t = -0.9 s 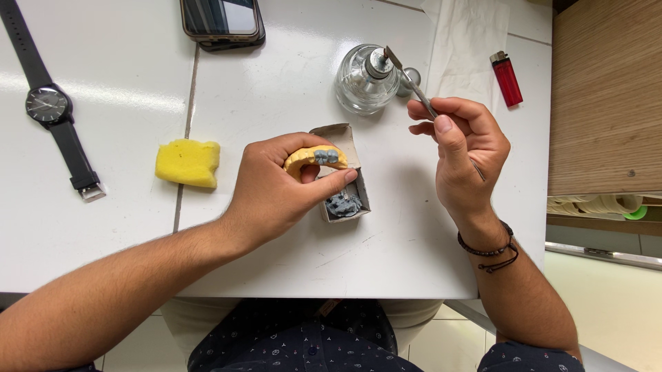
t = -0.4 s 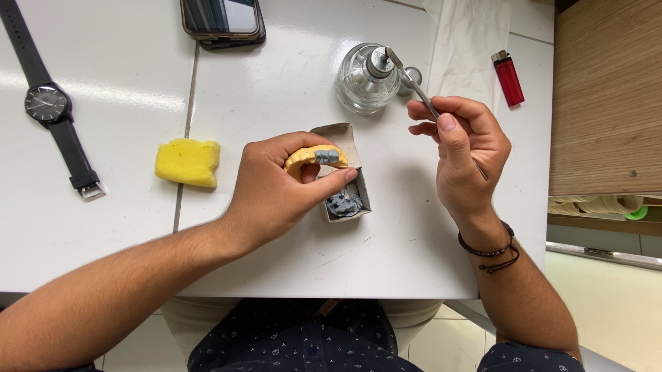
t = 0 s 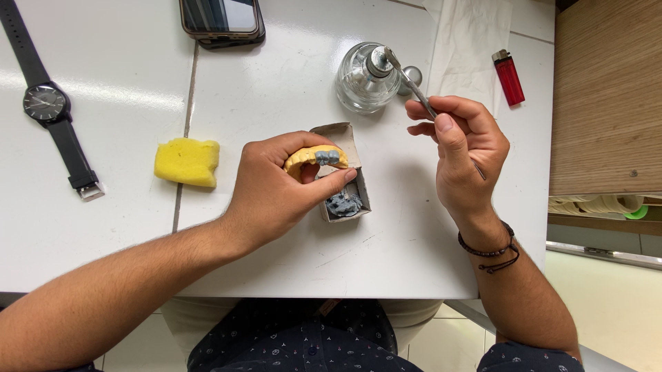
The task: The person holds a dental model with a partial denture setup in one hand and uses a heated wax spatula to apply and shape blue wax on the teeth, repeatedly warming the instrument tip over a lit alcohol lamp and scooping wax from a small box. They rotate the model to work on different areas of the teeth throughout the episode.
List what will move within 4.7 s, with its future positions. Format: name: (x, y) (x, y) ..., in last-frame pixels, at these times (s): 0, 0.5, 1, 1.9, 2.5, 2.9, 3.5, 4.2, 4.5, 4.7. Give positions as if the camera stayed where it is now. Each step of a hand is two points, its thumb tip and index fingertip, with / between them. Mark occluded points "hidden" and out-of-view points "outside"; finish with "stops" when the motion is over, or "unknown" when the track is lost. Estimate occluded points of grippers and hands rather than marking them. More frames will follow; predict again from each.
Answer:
yellow dental model with blue wax teeth: (316, 156) (318, 157) (304, 141) (316, 155) (328, 180) (333, 198) stops
metal wax spatula: (434, 114) (433, 113) (433, 188) (416, 203) (456, 174) (458, 211) stops
left hand: (350, 177)/(339, 156) (350, 177)/(340, 159) (338, 156)/(328, 141) (345, 172)/(334, 151) (357, 200)/(347, 182) (353, 210)/(345, 197) stops
right hand: (446, 116)/(434, 100) (446, 117)/(432, 98) (408, 182)/(420, 179) (384, 206)/(402, 206) (434, 174)/(441, 174) (401, 206)/(426, 205) (396, 209)/(419, 213) (397, 203)/(419, 209) stops

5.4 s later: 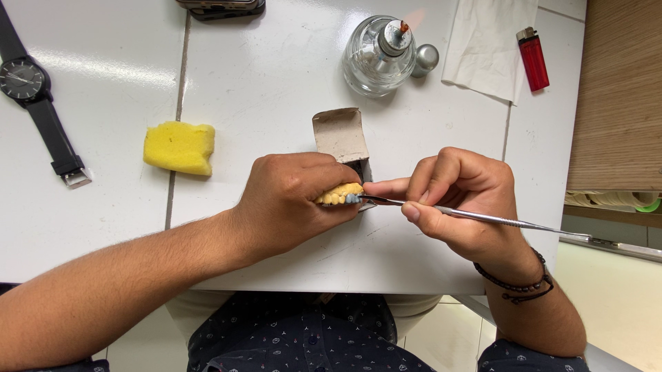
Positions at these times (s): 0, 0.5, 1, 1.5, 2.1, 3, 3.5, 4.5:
yellow dental model with blue wax teeth: (340, 193) (339, 195) (340, 196) (339, 195) (340, 196) (322, 153) (326, 158) (329, 165)
metal wax spatula: (473, 215) (470, 221) (473, 219) (470, 221) (478, 214) (480, 109) (456, 104) (458, 102)
left hand: (357, 205)/(352, 190) (355, 205)/(350, 192) (354, 207)/(349, 192) (353, 207)/(348, 192) (357, 208)/(352, 192) (359, 178)/(345, 162) (364, 179)/(351, 159) (365, 183)/(353, 161)
right hand: (408, 204)/(432, 209) (404, 210)/(426, 215) (407, 206)/(433, 211) (403, 207)/(429, 215) (418, 194)/(443, 205) (490, 114)/(479, 102) (456, 114)/(456, 91) (459, 108)/(458, 86)

